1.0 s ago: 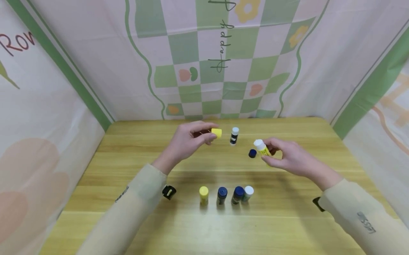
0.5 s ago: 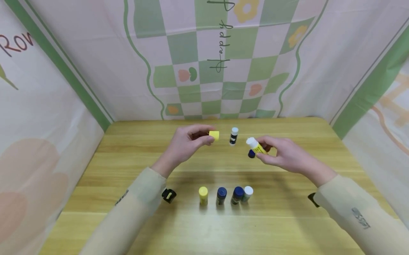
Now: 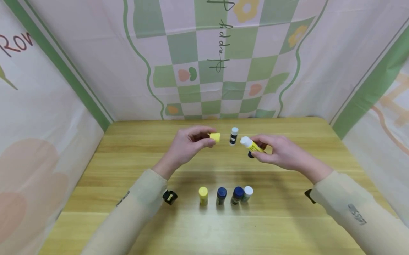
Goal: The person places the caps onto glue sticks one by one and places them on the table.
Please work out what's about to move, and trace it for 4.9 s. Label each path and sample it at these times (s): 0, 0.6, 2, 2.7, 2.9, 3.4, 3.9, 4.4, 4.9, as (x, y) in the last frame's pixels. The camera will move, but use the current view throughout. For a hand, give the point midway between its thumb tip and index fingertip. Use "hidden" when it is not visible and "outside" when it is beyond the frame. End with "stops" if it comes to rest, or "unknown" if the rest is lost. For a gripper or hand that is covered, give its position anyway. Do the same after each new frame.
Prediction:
yellow glue stick cap: (215, 137) (215, 140) (220, 144) (222, 146) (222, 146) (223, 147) stops
yellow glue stick: (252, 146) (247, 146) (240, 150) (239, 151) (239, 151) (238, 151) stops
left hand: (224, 137) (225, 139) (230, 144) (231, 145) (232, 145) (232, 147) stops
right hand: (259, 150) (254, 149) (245, 153) (244, 153) (243, 153) (242, 154) stops

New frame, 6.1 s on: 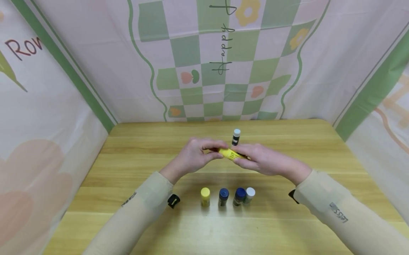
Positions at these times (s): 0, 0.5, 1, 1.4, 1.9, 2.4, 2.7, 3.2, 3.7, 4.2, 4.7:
yellow glue stick cap: (224, 152) (221, 151) (215, 150) (200, 147) (188, 153) (185, 161) (185, 168) (185, 177) (186, 181) (188, 184) (188, 187)
yellow glue stick: (235, 156) (232, 156) (225, 156) (213, 157) (199, 162) (192, 170) (190, 177) (190, 187) (190, 191) (191, 194) (190, 196)
dark blue glue stick cap: hidden hidden hidden (254, 155) (254, 155) (254, 155) (254, 155) (254, 155) (254, 155) (242, 159) (228, 166)
left hand: (234, 152) (232, 153) (227, 152) (212, 149) (201, 155) (197, 162) (196, 170) (197, 179) (197, 184) (198, 187) (198, 189)
right hand: (239, 158) (237, 159) (232, 158) (244, 152) (257, 146) (261, 144) (261, 145) (261, 149) (261, 154) (251, 156) (242, 163)

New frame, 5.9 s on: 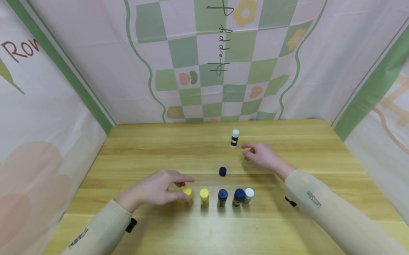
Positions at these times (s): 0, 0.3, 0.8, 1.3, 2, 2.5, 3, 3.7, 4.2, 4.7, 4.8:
dark blue glue stick cap: (222, 171) (222, 171) (222, 171) (222, 171) (222, 171) (222, 171) (218, 172) (211, 174) (204, 173) (200, 172) (199, 170)
dark blue and white glue stick: (235, 139) (235, 139) (235, 139) (234, 139) (234, 141) (238, 142) (241, 142) (241, 144) (241, 146) (244, 146) (244, 147)
left hand: (200, 188) (199, 171) (212, 158) (230, 164) (236, 167) (237, 168) (238, 176) (225, 179) (213, 178) (209, 175) (210, 174)
right hand: (250, 149) (250, 144) (245, 138) (241, 138) (241, 137) (246, 138) (250, 139) (249, 141) stops

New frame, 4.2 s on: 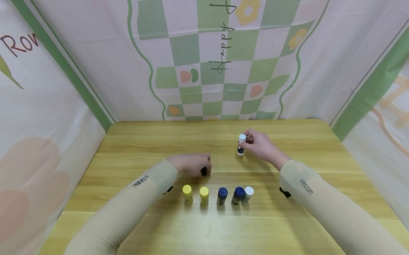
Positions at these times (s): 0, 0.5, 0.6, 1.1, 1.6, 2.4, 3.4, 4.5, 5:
dark blue glue stick cap: (204, 171) (200, 170) (200, 169) (199, 161) (200, 149) (203, 143) (204, 139) (211, 142) (212, 144)
dark blue and white glue stick: (241, 145) (244, 145) (244, 146) (245, 147) (241, 148) (241, 143) (235, 144) (230, 147) (228, 147)
left hand: (213, 176) (209, 174) (210, 173) (210, 163) (210, 151) (212, 145) (214, 139) (219, 143) (221, 146)
right hand: (249, 141) (250, 141) (251, 142) (249, 142) (246, 143) (245, 143) (235, 144) (232, 149) (230, 149)

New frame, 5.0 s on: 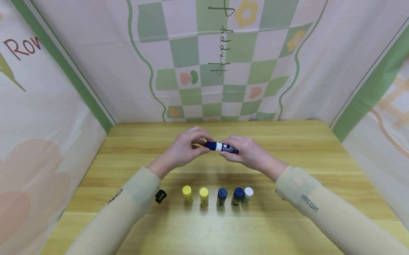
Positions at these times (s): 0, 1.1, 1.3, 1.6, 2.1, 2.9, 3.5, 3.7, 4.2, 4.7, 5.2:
dark blue glue stick cap: (211, 145) (212, 148) (213, 148) (213, 149) (213, 150) (212, 151) (210, 148) (205, 147) (190, 147) (175, 158) (170, 171)
dark blue and white glue stick: (227, 148) (226, 150) (226, 150) (226, 150) (225, 151) (224, 151) (223, 151) (217, 151) (202, 156) (184, 165) (177, 179)
left hand: (220, 147) (220, 149) (221, 149) (222, 150) (222, 151) (221, 152) (220, 151) (217, 150) (203, 150) (189, 160) (184, 175)
right hand: (229, 150) (226, 152) (226, 152) (226, 153) (225, 153) (224, 154) (222, 153) (223, 152) (235, 150) (248, 149) (254, 149)

